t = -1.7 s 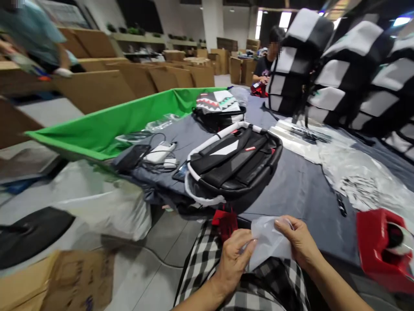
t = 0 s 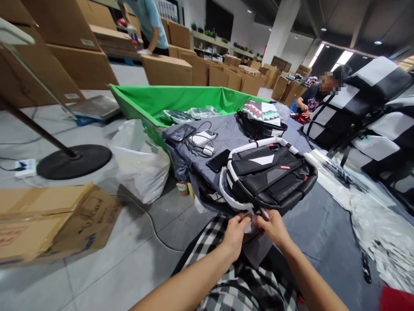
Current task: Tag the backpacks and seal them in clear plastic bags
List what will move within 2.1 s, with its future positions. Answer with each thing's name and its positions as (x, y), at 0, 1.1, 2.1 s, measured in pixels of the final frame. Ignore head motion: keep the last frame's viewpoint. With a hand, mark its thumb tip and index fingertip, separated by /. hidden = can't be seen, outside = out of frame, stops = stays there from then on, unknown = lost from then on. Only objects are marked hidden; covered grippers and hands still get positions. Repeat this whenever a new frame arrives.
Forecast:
white tissue paper sheet: (256, 244) (262, 259) hidden
right hand: (257, 216)/(256, 220) (265, 206)/(266, 214) (250, 223)/(247, 216)

